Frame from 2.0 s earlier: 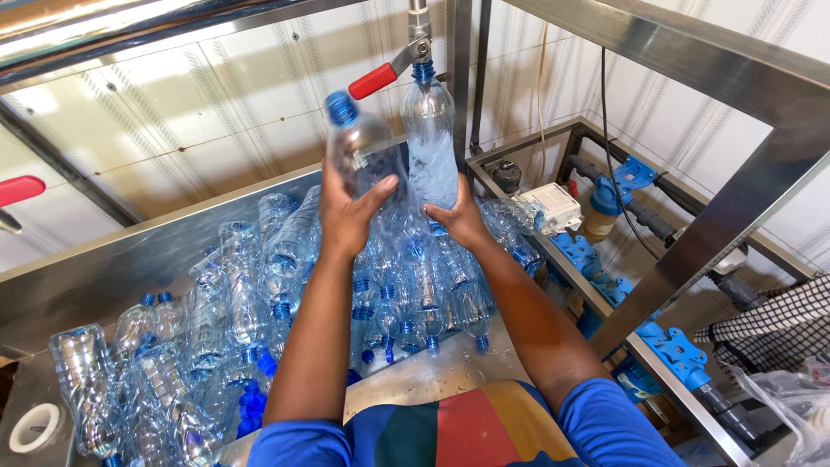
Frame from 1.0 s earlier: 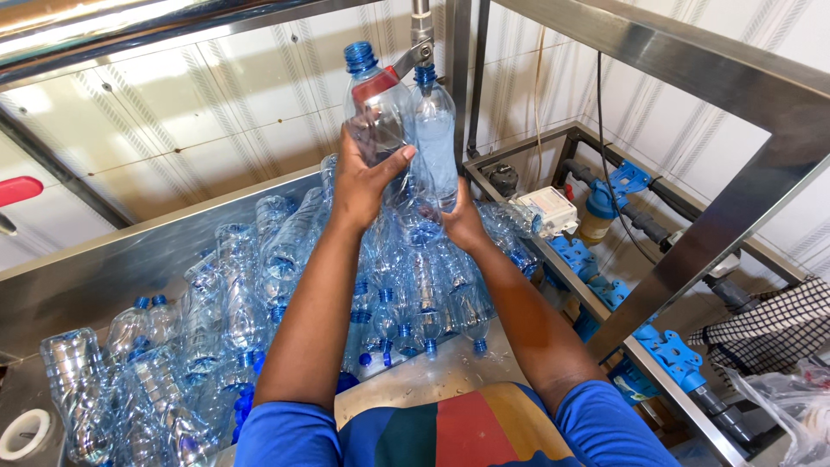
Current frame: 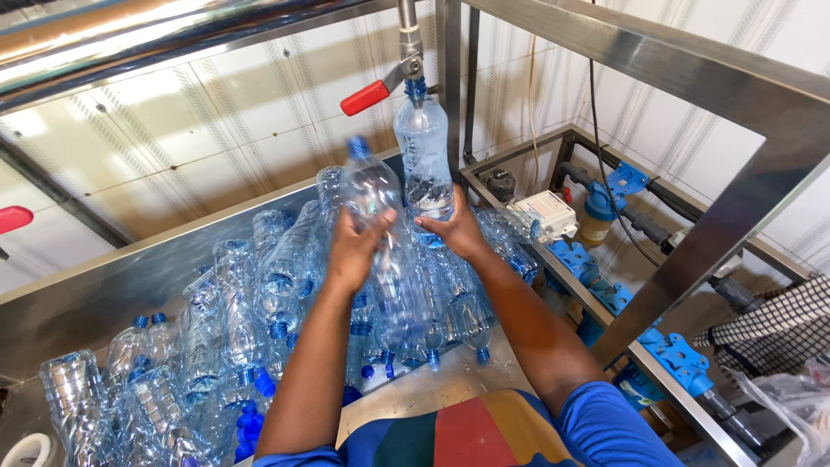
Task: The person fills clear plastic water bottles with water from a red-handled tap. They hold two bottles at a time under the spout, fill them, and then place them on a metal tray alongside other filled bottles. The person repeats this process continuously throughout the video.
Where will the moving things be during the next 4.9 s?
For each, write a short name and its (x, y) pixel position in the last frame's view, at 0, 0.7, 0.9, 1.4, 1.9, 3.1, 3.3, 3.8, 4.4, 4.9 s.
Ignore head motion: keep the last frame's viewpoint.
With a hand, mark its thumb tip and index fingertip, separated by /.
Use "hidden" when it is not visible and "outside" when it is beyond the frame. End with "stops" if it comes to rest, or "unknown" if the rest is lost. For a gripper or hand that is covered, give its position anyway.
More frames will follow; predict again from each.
clear plastic bottle with blue neck: (424, 156) (417, 149) (420, 161) (469, 180) (461, 171) (556, 277) (551, 274) (553, 279) (561, 267) (561, 267)
clear plastic bottle with blue neck: (381, 227) (379, 196) (381, 192) (407, 166) (407, 165) (422, 165) (418, 166) (423, 171) (422, 161) (426, 146)
left hand: (396, 215)/(373, 207) (406, 199)/(372, 190) (406, 196)/(375, 188) (432, 179)/(388, 154) (432, 173)/(385, 150) (445, 148)/(407, 131) (443, 152)/(406, 127) (447, 155)/(409, 136) (452, 156)/(405, 134) (398, 302)/(408, 285)
right hand: (406, 222)/(441, 177) (396, 214)/(425, 169) (404, 222)/(433, 179) (461, 230)/(490, 193) (448, 226)/(479, 187) (524, 302)/(569, 281) (520, 293)/(568, 276) (527, 305)/(579, 285) (399, 232)/(443, 171) (405, 208)/(445, 156)

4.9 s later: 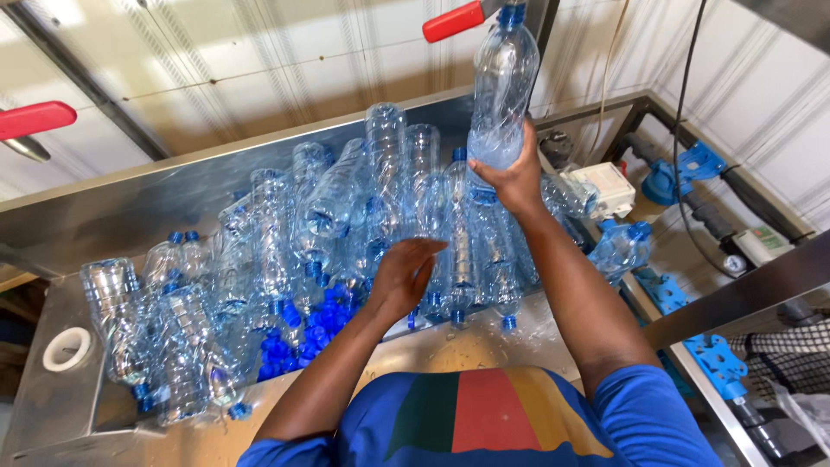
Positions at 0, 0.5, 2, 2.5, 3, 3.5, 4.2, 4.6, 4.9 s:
clear plastic bottle with blue neck: (501, 93) (505, 114) (501, 114) (506, 112) (510, 114) (511, 108) (517, 114) (518, 120) (545, 127)
clear plastic bottle with blue neck: (205, 350) (205, 350) (336, 289) (441, 165) (436, 145) (439, 133) (451, 119) (449, 113) (472, 114)
left hand: (440, 262)/(453, 246) (342, 301)/(344, 295) (326, 259)/(347, 247) (461, 157)/(443, 148) (466, 139)/(438, 126) (472, 151)/(437, 131) (480, 144)/(433, 110) (480, 141)/(438, 108) (498, 148)/(460, 105)
right hand: (464, 162)/(519, 109) (463, 164)/(523, 117) (476, 117)/(499, 87) (467, 130)/(492, 110) (467, 133)/(488, 113) (469, 125)/(498, 94) (480, 137)/(512, 98) (483, 143)/(514, 108) (509, 160)/(545, 130)

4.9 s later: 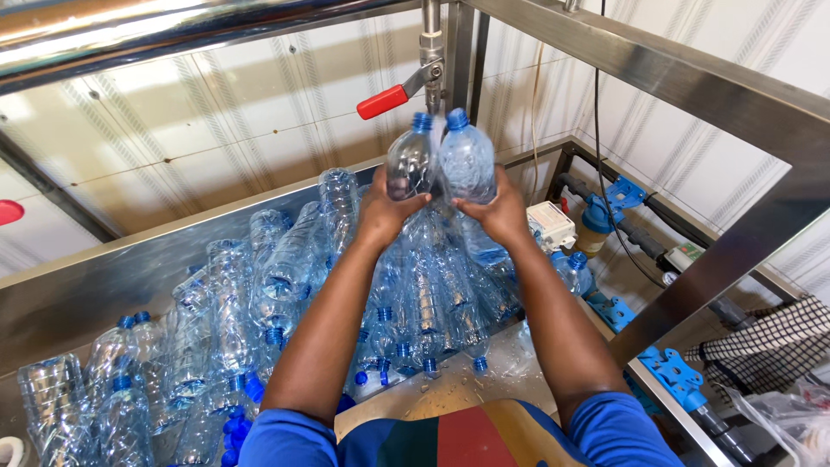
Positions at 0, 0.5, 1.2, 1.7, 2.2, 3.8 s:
clear plastic bottle with blue neck: (472, 179) (472, 174) (516, 245) (572, 341) (574, 323) (589, 316)
clear plastic bottle with blue neck: (410, 173) (411, 175) (434, 169) (433, 172) (431, 170) (440, 202)
left hand: (436, 200)/(399, 166) (431, 203)/(391, 172) (466, 167)/(418, 145) (464, 162)/(413, 135) (463, 162)/(398, 140) (209, 374)/(214, 380)
right hand: (448, 209)/(475, 180) (451, 202)/(479, 166) (486, 266)/(518, 240) (543, 340)/(597, 330) (549, 315)/(605, 314) (411, 179)/(452, 161)

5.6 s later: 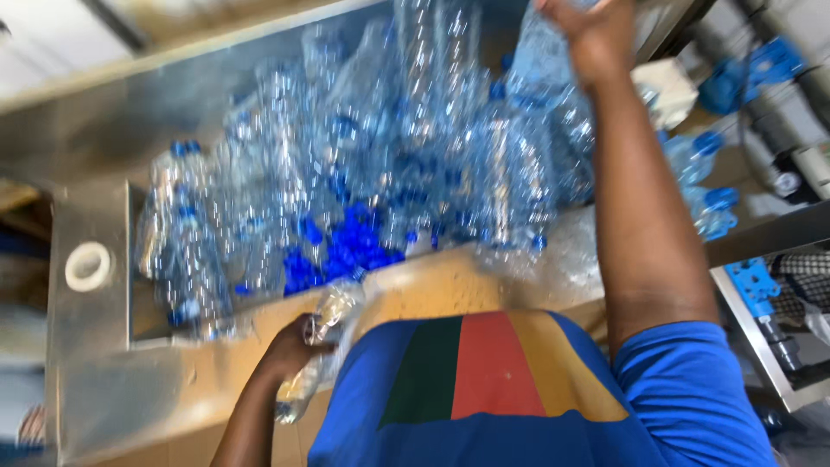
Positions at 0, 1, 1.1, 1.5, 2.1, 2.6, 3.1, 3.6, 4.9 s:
clear plastic bottle with blue neck: (551, 45) outside outside outside outside outside outside outside (617, 199)
clear plastic bottle with blue neck: (318, 348) outside outside outside outside outside outside outside outside
left hand: (339, 348)/(316, 316) (517, 68)/(463, 13) (524, 69)/(470, 14) (522, 71)/(473, 12) (525, 66)/(474, 4) (524, 59)/outside (529, 59)/outside (543, 52)/outside outside
right hand: outside outside outside outside outside (526, 6)/outside (545, 21)/outside (568, 35)/outside (572, 214)/(637, 185)

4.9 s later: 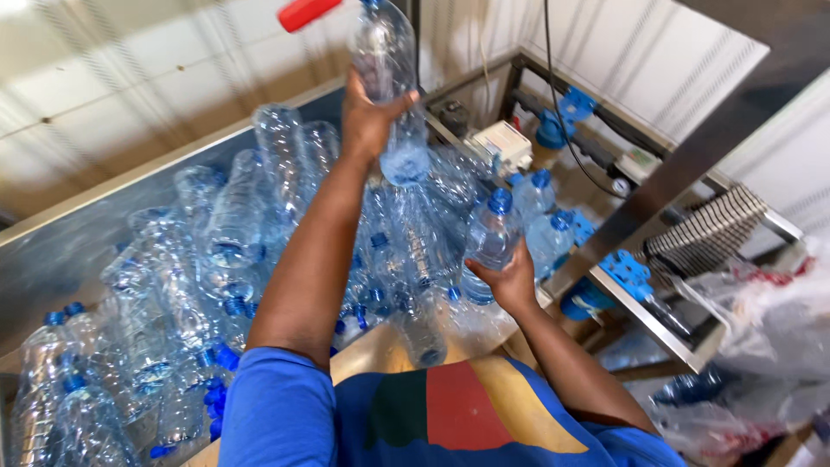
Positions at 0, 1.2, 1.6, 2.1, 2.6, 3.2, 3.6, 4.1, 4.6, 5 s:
clear plastic bottle with blue neck: (389, 93) (386, 103) (386, 103) (389, 106) (389, 102) (384, 90) (386, 77) (386, 88) (383, 75) (386, 90)
clear plastic bottle with blue neck: (411, 309) (411, 309) (411, 309) (411, 309) (408, 320) (440, 197) (343, 117) (355, 121) (366, 132) (342, 131)
left hand: (425, 93)/(349, 60) (418, 80)/(345, 53) (418, 81)/(345, 52) (421, 81)/(354, 50) (423, 82)/(347, 55) (421, 82)/(360, 54) (288, 81)/(382, 59) (380, 117)/(371, 69) (391, 116)/(372, 83) (396, 127)/(351, 109)
right hand: (469, 266)/(511, 226) (478, 290)/(506, 292) (474, 268)/(492, 284) (473, 278)/(476, 287) (393, 315)/(420, 286) (433, 220)/(435, 182) (353, 140)/(369, 86) (372, 100)/(404, 44) (346, 101)/(357, 55) (338, 103)/(362, 65)

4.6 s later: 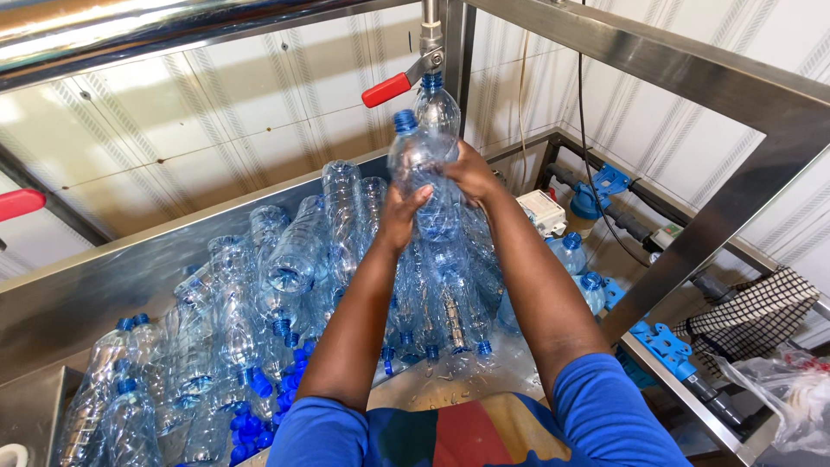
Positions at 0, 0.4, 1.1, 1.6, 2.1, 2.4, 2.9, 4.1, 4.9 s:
clear plastic bottle with blue neck: (438, 145) (440, 157) (440, 159) (442, 155) (444, 157) (444, 158) (469, 164) (494, 166) (554, 357)
clear plastic bottle with blue neck: (423, 188) (403, 184) (403, 195) (405, 194) (401, 185) (397, 183) (411, 169) (429, 165) (444, 168)
left hand: (443, 177)/(428, 151) (447, 187)/(409, 170) (446, 185)/(405, 181) (444, 187)/(400, 181) (441, 194)/(374, 159) (432, 196)/(369, 158) (440, 189)/(388, 138) (460, 164)/(405, 110) (476, 145)/(410, 120)
right hand: (406, 163)/(419, 129) (400, 164)/(422, 137) (403, 161)/(424, 137) (405, 162)/(426, 136) (405, 163)/(427, 136) (407, 165)/(432, 130) (443, 183)/(471, 147) (464, 181)/(500, 146) (527, 358)/(563, 339)

